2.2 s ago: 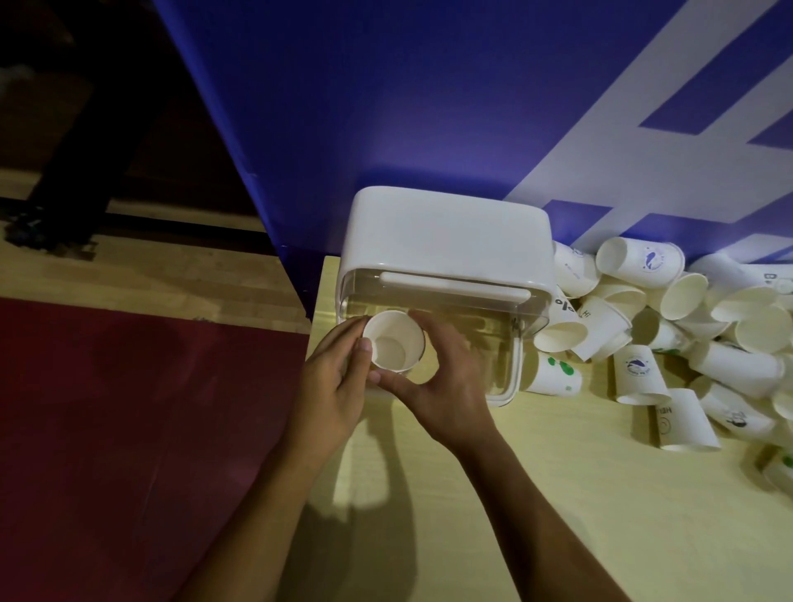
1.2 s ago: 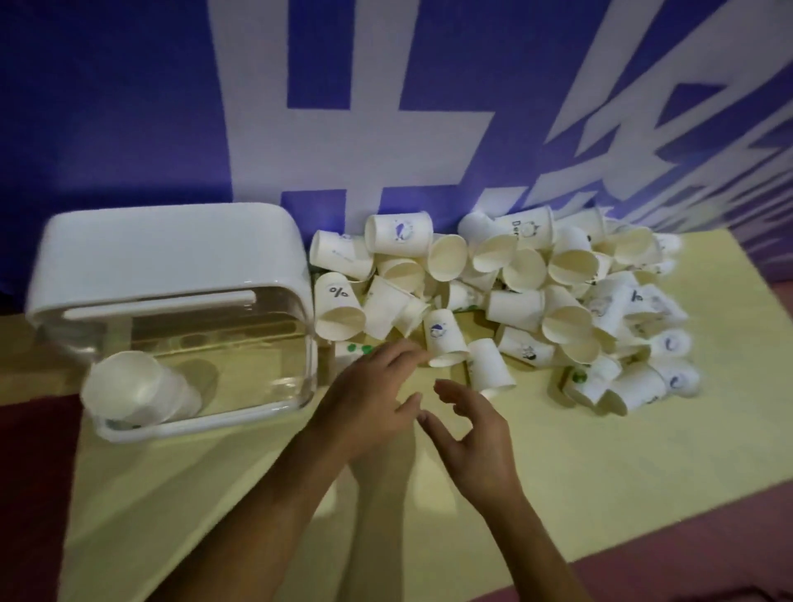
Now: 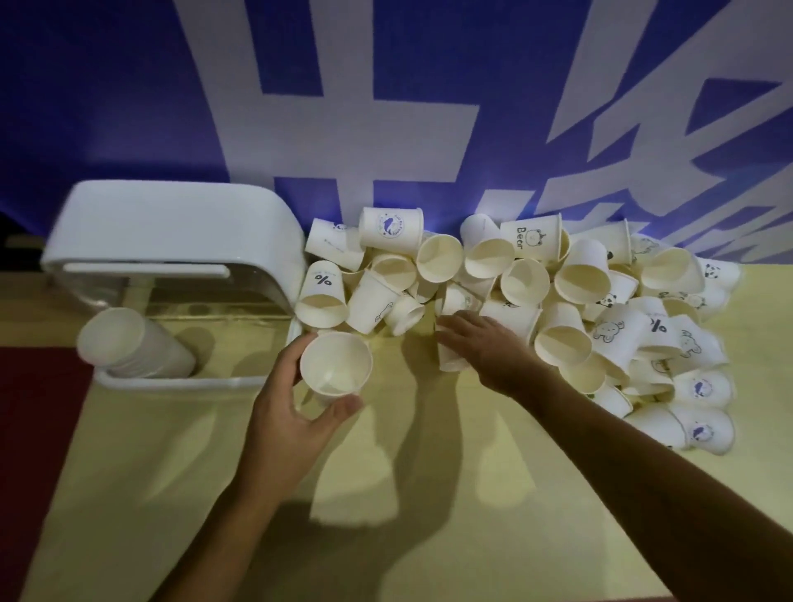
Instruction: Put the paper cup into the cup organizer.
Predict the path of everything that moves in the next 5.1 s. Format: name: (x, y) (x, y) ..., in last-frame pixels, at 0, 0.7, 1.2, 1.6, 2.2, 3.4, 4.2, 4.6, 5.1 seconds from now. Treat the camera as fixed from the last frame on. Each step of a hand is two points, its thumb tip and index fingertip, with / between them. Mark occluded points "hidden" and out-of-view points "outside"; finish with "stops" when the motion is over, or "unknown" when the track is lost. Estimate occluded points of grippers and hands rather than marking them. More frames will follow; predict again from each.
paper cup with blue logo: (336, 366) (325, 377) (206, 382) (53, 372) (88, 330) hidden hidden hidden hidden
white printed paper cup: (454, 348) (418, 357) (318, 368) (170, 359) (138, 355) (58, 322) (77, 322) (107, 329) (106, 335)
left hand: (363, 396)/(322, 340) (348, 407)/(312, 353) (213, 405)/(182, 350) (45, 401)/(7, 346) (91, 357)/(55, 301) (13, 329)/(28, 298) (33, 327)/(51, 297) (67, 339)/(89, 310) (34, 368)/(49, 344)
right hand: (480, 360)/(441, 338) (417, 388)/(413, 336) (307, 381)/(316, 348) (145, 393)/(171, 339) (98, 387)/(149, 332) (14, 360)/(77, 299) (43, 359)/(94, 298) (74, 360)/(137, 294) (147, 379)/(188, 340)

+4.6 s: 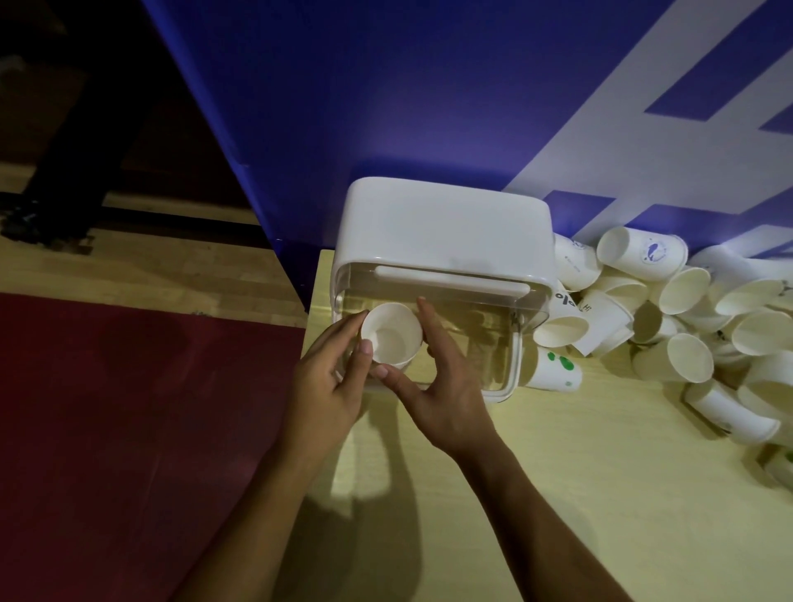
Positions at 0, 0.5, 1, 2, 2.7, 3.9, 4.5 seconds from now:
paper cup with percent sign: (560, 317) (560, 317) (560, 317) (661, 335) (622, 400) (373, 335) (384, 335)
white paper cup: (739, 281) (739, 281) (739, 281) (730, 282) (773, 334) (487, 350) (476, 353)
left hand: (366, 341)/(368, 311) (371, 375)/(365, 348) (561, 361)/(605, 318) (687, 367)/(646, 302) (662, 439)/(593, 360) (401, 367)/(350, 294) (407, 362)/(374, 305)
right hand: (377, 365)/(419, 300) (435, 391)/(453, 350) (650, 453)/(649, 434) (699, 312)/(757, 267) (740, 351)/(789, 317) (456, 380)/(494, 323) (447, 376)/(483, 327)

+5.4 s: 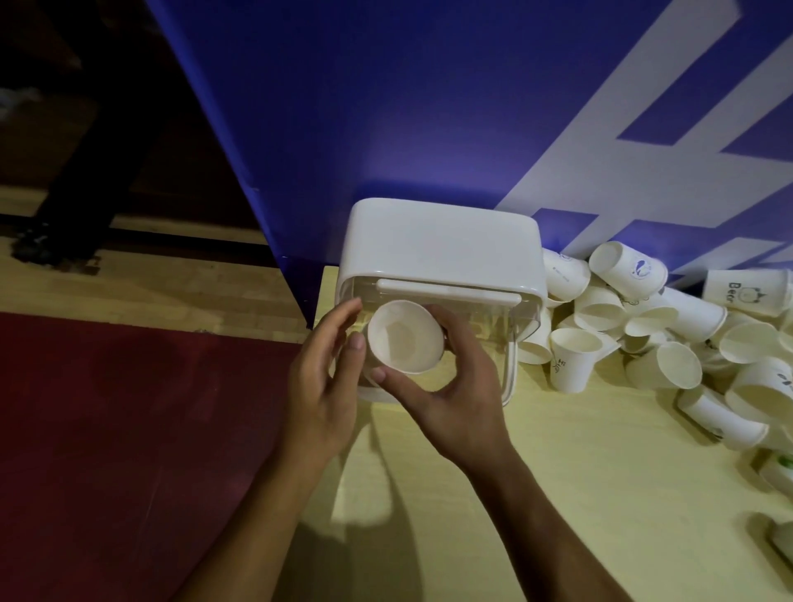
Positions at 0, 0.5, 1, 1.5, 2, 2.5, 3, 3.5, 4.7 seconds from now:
stack of white paper cups: hidden hidden (386, 375) (390, 355) (392, 313) (386, 310) stops
white paper cup: (405, 336) (392, 340) (387, 343) (390, 323) hidden hidden hidden hidden hidden
paper cup with gray drawing: (574, 359) (574, 359) (574, 359) (574, 359) (574, 359) (574, 359) (570, 351) (608, 395) (370, 390)
paper cup with green leaves: (783, 541) (783, 541) (783, 541) (783, 541) (783, 541) (783, 541) (783, 541) (788, 598) (492, 412)
left hand: (354, 334)/(356, 300) (358, 337)/(373, 317) (361, 344)/(364, 324) (370, 335)/(381, 329) (369, 303)/(380, 302) (486, 409)/(469, 384) (618, 364)/(553, 362) (645, 416)/(597, 393) (387, 405)/(345, 357)
right hand: (375, 368)/(418, 311) (366, 367)/(402, 316) (369, 380)/(412, 324) (374, 360)/(399, 325) (375, 319)/(397, 316) (507, 415)/(524, 391) (781, 566)/outside outside (476, 424)/(501, 380)

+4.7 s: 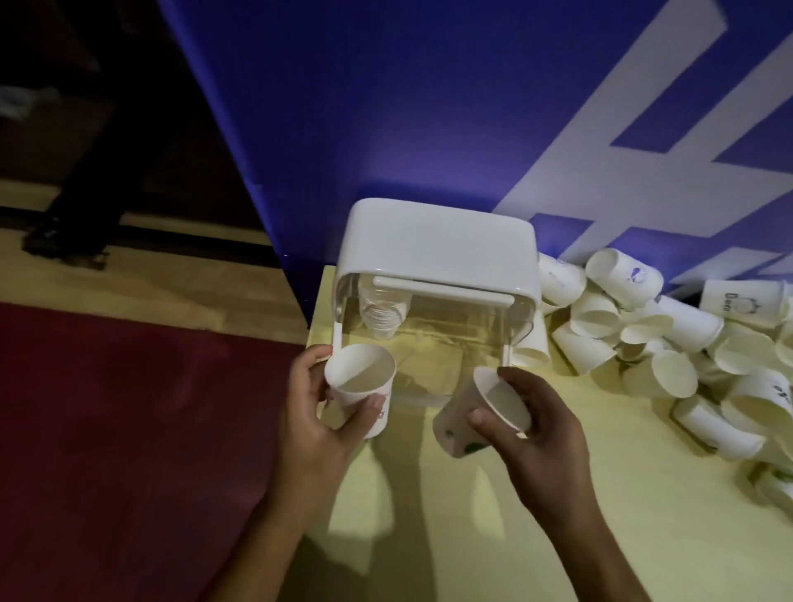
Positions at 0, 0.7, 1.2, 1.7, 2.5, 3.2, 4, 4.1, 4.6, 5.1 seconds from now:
paper cup with gray drawing: (361, 385) (372, 348) (385, 358) (376, 361) hidden hidden hidden hidden hidden hidden
paper cup with green leaves: (481, 411) (451, 371) (454, 372) (434, 355) (380, 352) (374, 360) stops
paper cup with blue whale: (624, 277) (624, 277) (624, 277) (624, 277) (624, 277) (624, 277) (631, 274) (625, 269) (653, 325) (450, 400)
white paper cup: (660, 375) (660, 375) (660, 375) (660, 375) (660, 375) (660, 375) (664, 375) (658, 373) (672, 389) (572, 420)
left hand: (376, 399)/(337, 352) (389, 374)/(359, 326) (403, 382)/(376, 329) (395, 388)/(369, 326) (373, 384)/(359, 329) (494, 410)/(484, 365) (623, 315)/(641, 283) (608, 308)/(639, 278) (688, 348)/(638, 298) (474, 421)/(431, 371)
right hand: (464, 421)/(491, 380) (425, 393)/(462, 339) (429, 400)/(461, 349) (415, 378)/(449, 327) (361, 379)/(388, 328) (501, 417)/(510, 399) (660, 404)/(699, 368) (651, 398)/(694, 360) (669, 399)/(698, 385) (568, 451)/(588, 402)

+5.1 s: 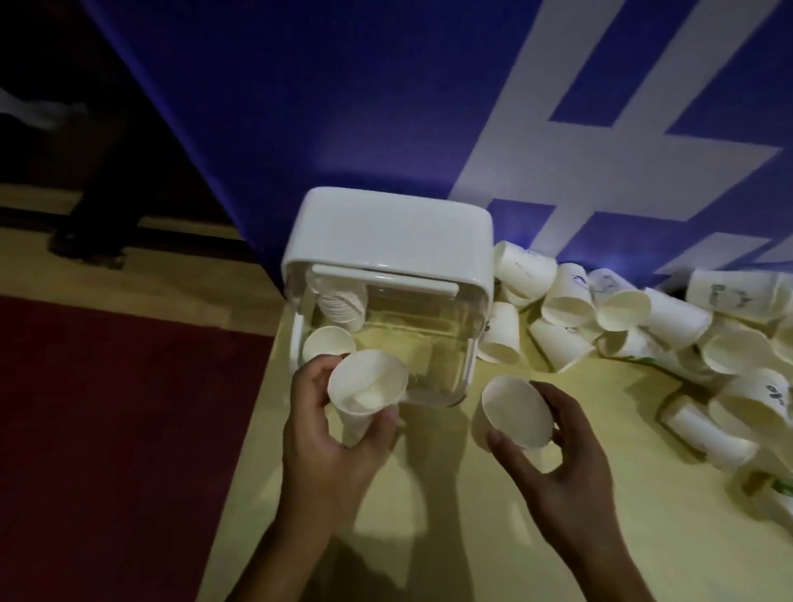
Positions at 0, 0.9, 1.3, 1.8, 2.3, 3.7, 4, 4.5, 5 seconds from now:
paper cup with blue whale: (367, 389) (303, 336) (323, 348) (328, 347) hidden hidden hidden hidden hidden
white paper cup: (513, 415) (400, 395) (397, 384) (371, 350) (322, 329) (333, 351) stops
paper cup with blue print: (569, 295) (569, 295) (569, 295) (569, 295) (569, 295) (569, 295) (575, 281) (581, 291) (588, 306)
paper cup with faint drawing: (618, 300) (618, 300) (618, 300) (618, 300) (618, 300) (618, 300) (618, 300) (621, 299) (678, 322)
left hand: (392, 411)/(348, 359) (334, 362)/(296, 313) (345, 366)/(324, 319) (344, 364)/(323, 314) (279, 326)/(296, 303) (567, 347)/(587, 295) (562, 337)/(571, 290) (580, 324)/(574, 285) (610, 321)/(574, 268)
right hand: (495, 446)/(525, 395) (369, 420)/(406, 378) (372, 413)/(405, 367) (344, 377)/(383, 330) (294, 358)/(334, 311) (626, 405)/(643, 383) (616, 353)/(671, 312) (600, 320)/(640, 284) (642, 332)/(684, 295)

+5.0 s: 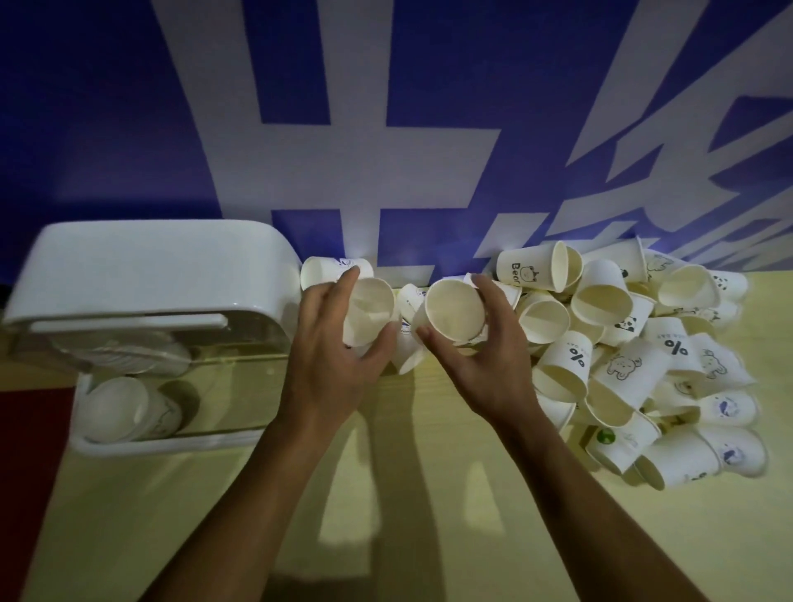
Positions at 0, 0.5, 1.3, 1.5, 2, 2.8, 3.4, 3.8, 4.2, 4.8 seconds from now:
paper cup with blue print: (368, 310) (188, 406) (15, 417) (42, 413) (97, 411) hidden hidden hidden hidden hidden
paper cup with faint drawing: (452, 312) (334, 389) (151, 433) (173, 430) (187, 424) (100, 400) (109, 405) stops
paper cup with percent sign: (341, 348) (341, 348) (341, 348) (341, 348) (341, 348) (341, 348) (341, 348) (341, 348) (341, 348) (355, 377)
left hand: (393, 322)/(353, 272) (219, 422)/(194, 364) (48, 437)/(14, 388) (89, 429)/(46, 382) (134, 434)/(97, 383) (44, 406)/(66, 374) (74, 411)/(80, 373) (174, 444)/(188, 402) (383, 376)/(355, 332) (377, 401)/(343, 356)
right hand: (422, 328)/(467, 281) (303, 415)/(353, 343) (100, 483)/(165, 398) (119, 480)/(189, 391) (139, 473)/(194, 387) (34, 450)/(109, 368) (54, 453)/(118, 366) (238, 464)/(277, 421) (418, 410)/(440, 385) (380, 371)/(429, 352)

